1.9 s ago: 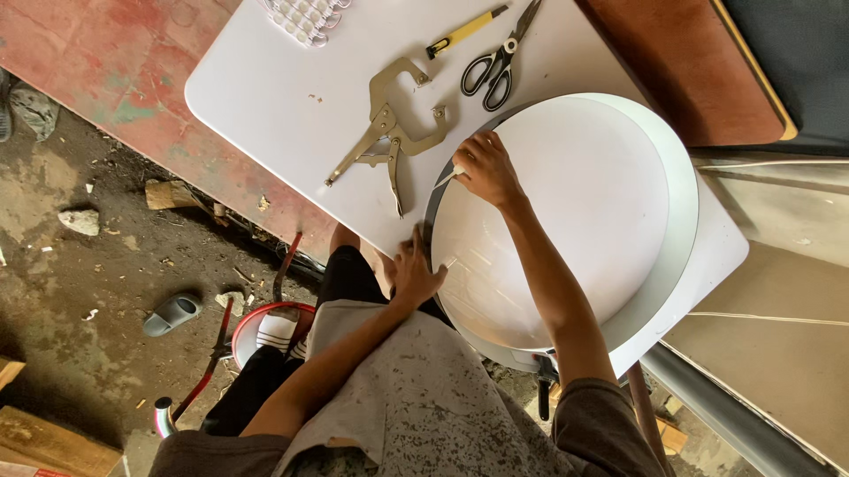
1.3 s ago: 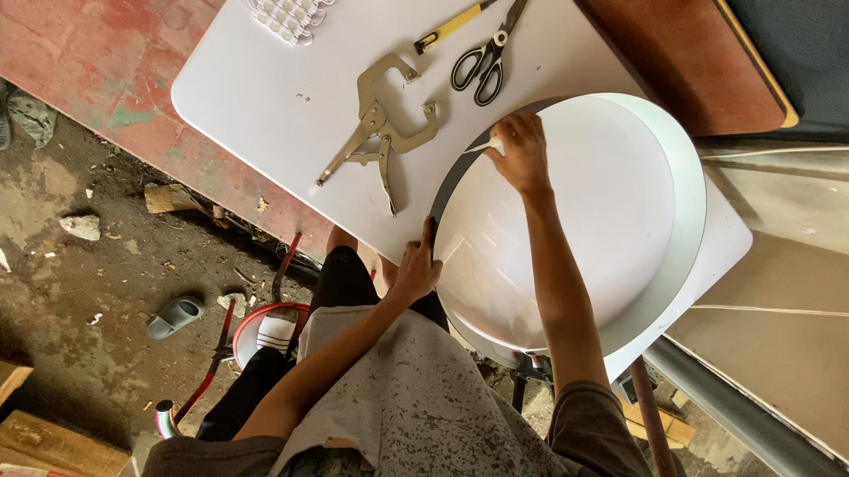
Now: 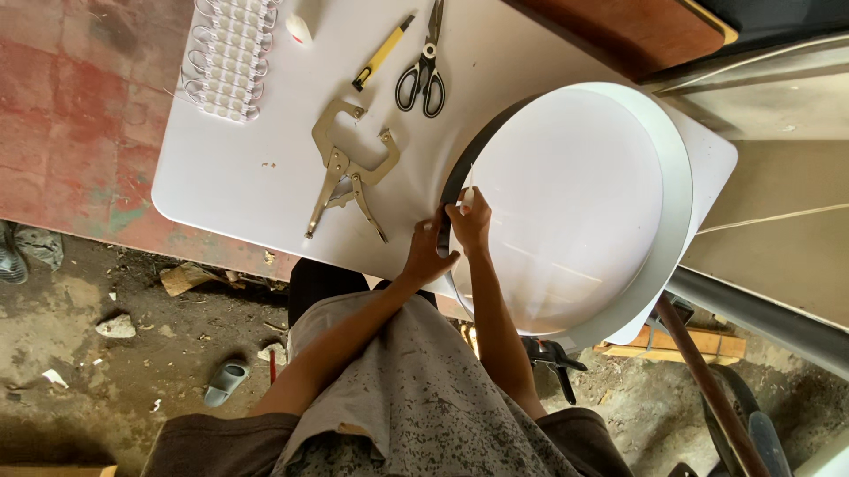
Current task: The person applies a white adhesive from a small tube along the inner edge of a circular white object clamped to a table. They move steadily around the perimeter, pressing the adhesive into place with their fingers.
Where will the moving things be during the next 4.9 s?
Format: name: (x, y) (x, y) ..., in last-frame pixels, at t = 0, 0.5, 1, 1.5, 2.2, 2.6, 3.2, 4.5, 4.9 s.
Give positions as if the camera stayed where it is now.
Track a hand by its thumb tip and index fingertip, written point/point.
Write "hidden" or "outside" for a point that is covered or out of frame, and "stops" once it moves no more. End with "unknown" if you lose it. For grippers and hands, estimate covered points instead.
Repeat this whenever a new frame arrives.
small white glue tube: (467, 197) (520, 167) (488, 147) (489, 140) (503, 128) (501, 152) (482, 165) (482, 169) (486, 202)
round white panel with metal rim: (568, 216) (572, 209) (572, 205) (569, 201) (567, 200) (569, 194) (574, 198) (574, 197) (580, 192)
left hand: (457, 254)/(441, 205) (455, 244)/(448, 191) (460, 243)/(449, 188) (453, 234)/(444, 179) (455, 247)/(439, 190) (460, 239)/(446, 186) (468, 245)/(448, 194) (463, 228)/(455, 208) (471, 225)/(451, 186)
right hand: (451, 210)/(459, 202) (510, 173)/(515, 168) (481, 154)/(488, 144) (481, 146)/(489, 132) (497, 123)/(508, 130) (470, 153)/(491, 156) (470, 178)/(477, 172) (459, 175)/(472, 171) (471, 202)/(479, 202)

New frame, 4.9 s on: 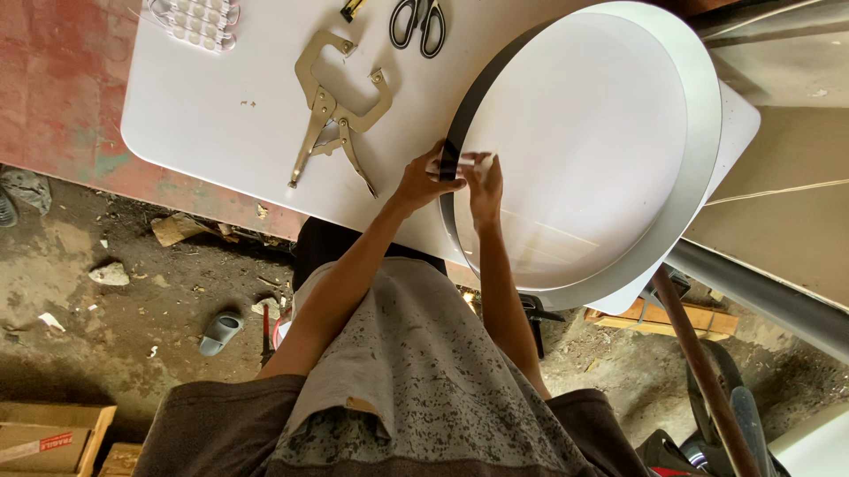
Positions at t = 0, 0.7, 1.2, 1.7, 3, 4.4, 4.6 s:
small white glue tube: (480, 160) (466, 209) (459, 209) (461, 208) (460, 207) (468, 206) (482, 201)
left hand: (464, 185)/(446, 143) (459, 177)/(446, 142) (471, 176)/(449, 139) (467, 177)/(445, 139) (469, 173)/(448, 142) (459, 163)/(444, 142) (460, 164)/(445, 143)
right hand: (463, 160)/(474, 161) (442, 209)/(457, 209) (444, 207)/(452, 207) (451, 206)/(456, 215) (445, 203)/(456, 213) (451, 204)/(455, 208) (475, 199)/(467, 201)

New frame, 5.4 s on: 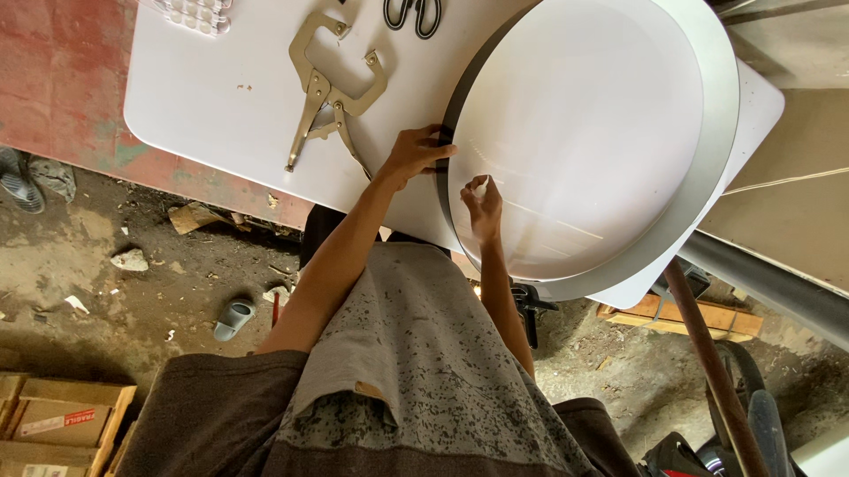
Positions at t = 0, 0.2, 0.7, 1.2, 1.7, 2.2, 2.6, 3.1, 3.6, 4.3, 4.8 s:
small white glue tube: (480, 188) (463, 194) (454, 198) (479, 196) (496, 183) (501, 118) (480, 94) (477, 93) (477, 84) stops
left hand: (460, 148)/(444, 126) (461, 150)/(442, 127) (460, 150)/(441, 126) (458, 149)/(441, 127) (458, 147)/(443, 126) (459, 145)/(446, 120) (466, 143)/(452, 93) stops
right hand: (463, 191)/(467, 189) (436, 199)/(455, 194) (441, 202)/(447, 193) (461, 190)/(468, 193) (492, 188)/(496, 173) (481, 109)/(485, 112) (456, 107)/(468, 93) (459, 106)/(465, 91) (459, 94)/(469, 95) (463, 95)/(469, 94) (462, 96)/(467, 88)

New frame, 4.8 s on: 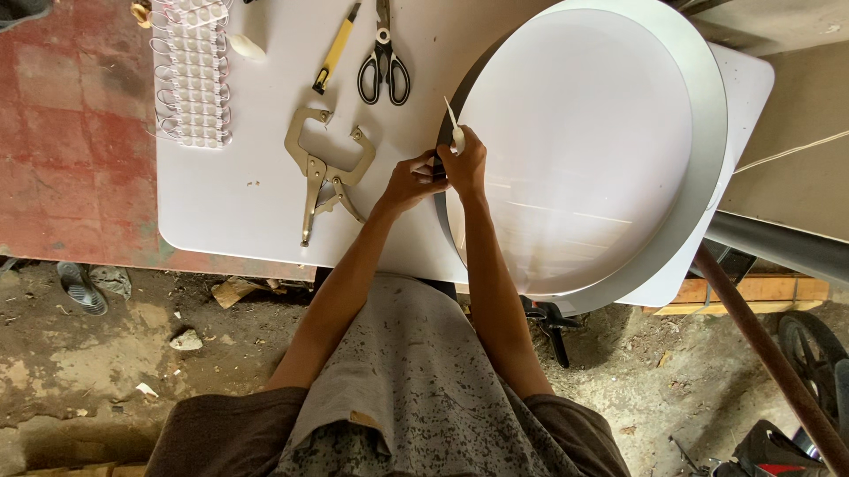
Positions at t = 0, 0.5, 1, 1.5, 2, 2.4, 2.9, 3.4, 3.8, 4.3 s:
small white glue tube: (458, 136) (496, 153) (508, 210) (508, 207) (497, 200) (495, 201) (489, 197) (501, 196) (500, 195) (492, 202)
round white panel with metal rim: (582, 152) (581, 152) (584, 154) (593, 163) (597, 169) (594, 168) (596, 169) (599, 168) (597, 163) (594, 170)
right hand: (445, 149)/(448, 140) (477, 146)/(476, 150) (507, 218)/(497, 212) (502, 209)/(502, 197) (492, 200)/(486, 192) (491, 201)/(488, 194) (487, 197)/(483, 187) (497, 197)/(494, 188) (498, 195)/(494, 187) (490, 202)/(487, 193)

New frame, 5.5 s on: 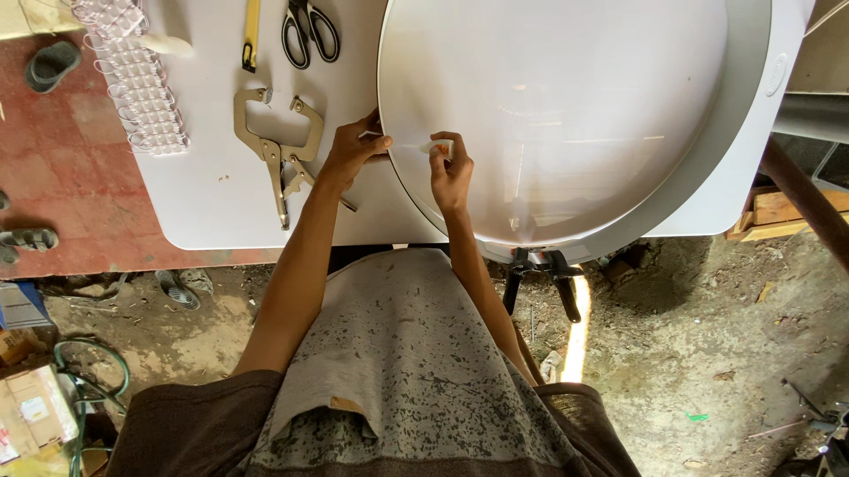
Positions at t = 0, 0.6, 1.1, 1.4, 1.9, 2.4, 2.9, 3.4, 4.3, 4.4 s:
small white glue tube: (439, 148) (434, 149) (431, 149) (429, 150) (431, 148) (423, 97) (420, 82) (414, 82) (411, 94) (411, 94)
round white panel with metal rim: (573, 87) (574, 87) (574, 85) (573, 85) (572, 85) (562, 68) (558, 67) (564, 74) stops
right hand: (436, 150)/(433, 139) (430, 153)/(428, 141) (426, 154)/(423, 142) (425, 154)/(422, 143) (427, 152)/(424, 141) (421, 98)/(417, 86) (418, 83)/(415, 72) (413, 81)/(409, 73) (411, 95)/(406, 86) (411, 93)/(407, 84)

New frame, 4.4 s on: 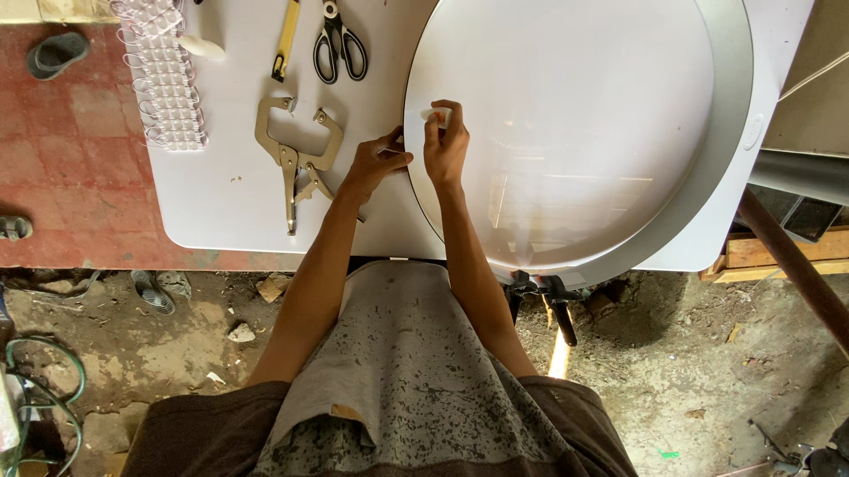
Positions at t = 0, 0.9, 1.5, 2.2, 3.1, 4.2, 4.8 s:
small white glue tube: (436, 117) (492, 143) (480, 177) (478, 179) (461, 144) (435, 85) (425, 168)
round white panel with metal rim: (577, 113) (564, 110) (540, 112) (539, 114) (542, 116) (549, 120) (540, 85)
left hand: (416, 155)/(403, 129) (422, 156)/(408, 132) (419, 158)/(406, 132) (421, 158)/(405, 133) (418, 157)/(402, 132) (411, 161)/(396, 134) (406, 87)/(388, 73)
right hand: (437, 116)/(435, 107) (492, 145)/(498, 134) (476, 181)/(491, 173) (476, 182)/(489, 180) (438, 144)/(454, 133) (388, 97)/(428, 77) (410, 179)/(417, 170)

